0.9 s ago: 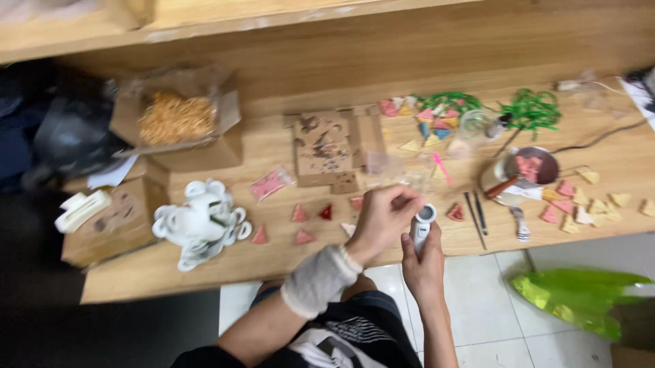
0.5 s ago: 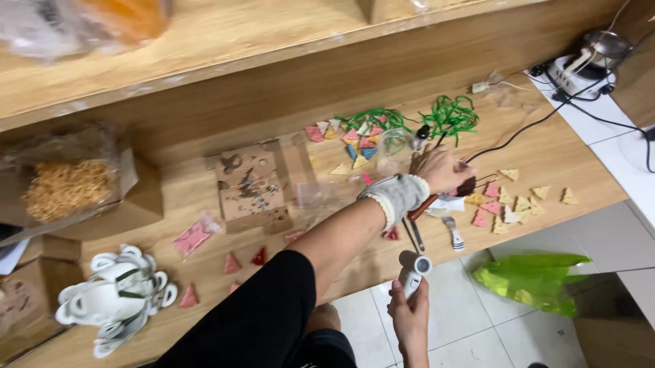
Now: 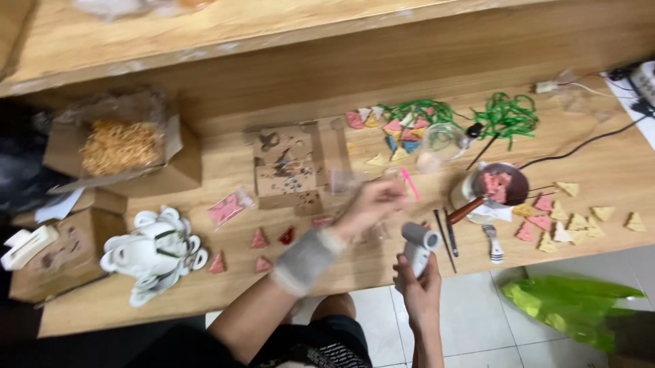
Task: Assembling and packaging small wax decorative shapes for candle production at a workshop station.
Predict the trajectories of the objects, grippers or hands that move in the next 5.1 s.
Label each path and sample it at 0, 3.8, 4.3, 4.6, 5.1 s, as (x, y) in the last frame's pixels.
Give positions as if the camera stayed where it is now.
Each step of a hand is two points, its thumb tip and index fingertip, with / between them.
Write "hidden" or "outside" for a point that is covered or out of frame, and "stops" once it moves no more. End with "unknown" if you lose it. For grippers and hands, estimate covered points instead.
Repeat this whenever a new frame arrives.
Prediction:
white and grey handheld fan: (419, 248) (351, 225) (345, 228) (345, 223) (345, 229)
right hand: (404, 259)/(416, 247) (339, 241)/(341, 236) (335, 246)/(339, 235) (328, 245)/(331, 234) (337, 246)/(338, 236)

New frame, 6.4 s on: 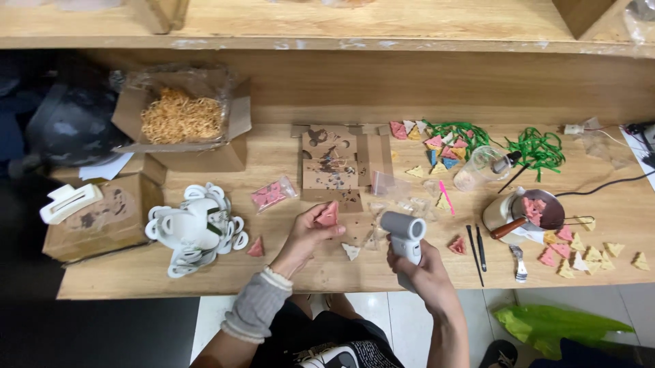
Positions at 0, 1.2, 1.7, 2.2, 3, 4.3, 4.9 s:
white and grey handheld fan: (404, 239) (376, 274) (372, 259) (373, 251) (362, 256) (358, 254) (356, 254)
pink wax triangle in mold: (327, 215) (283, 232) (308, 231) (320, 232) stops
left hand: (343, 230)/(339, 207) (269, 236)/(318, 218) (327, 245)/(329, 205) (321, 245)/(323, 202) (291, 216)/(322, 207) (287, 217)/(321, 208) (285, 216)/(319, 206)
right hand: (398, 259)/(391, 244) (359, 302)/(354, 267) (359, 289)/(356, 267) (359, 276)/(360, 263) (354, 283)/(355, 263) stops

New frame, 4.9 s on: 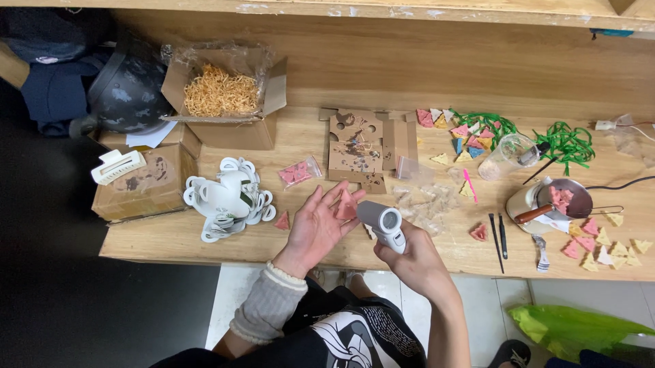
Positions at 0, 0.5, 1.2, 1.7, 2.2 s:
white and grey handheld fan: (384, 225) (386, 224) (422, 147) (414, 185) (376, 206)
pink wax triangle in mold: (346, 206) (346, 206) (367, 148) (366, 166) (309, 202)
left hand: (318, 186)/(349, 181) (318, 184)/(350, 178) (339, 126)/(365, 112) (345, 149)/(367, 133) (321, 217)/(316, 181)
right hand: (378, 248)/(380, 235) (378, 246)/(380, 232) (406, 176)/(406, 157) (401, 211)/(404, 190) (371, 230)/(372, 215)

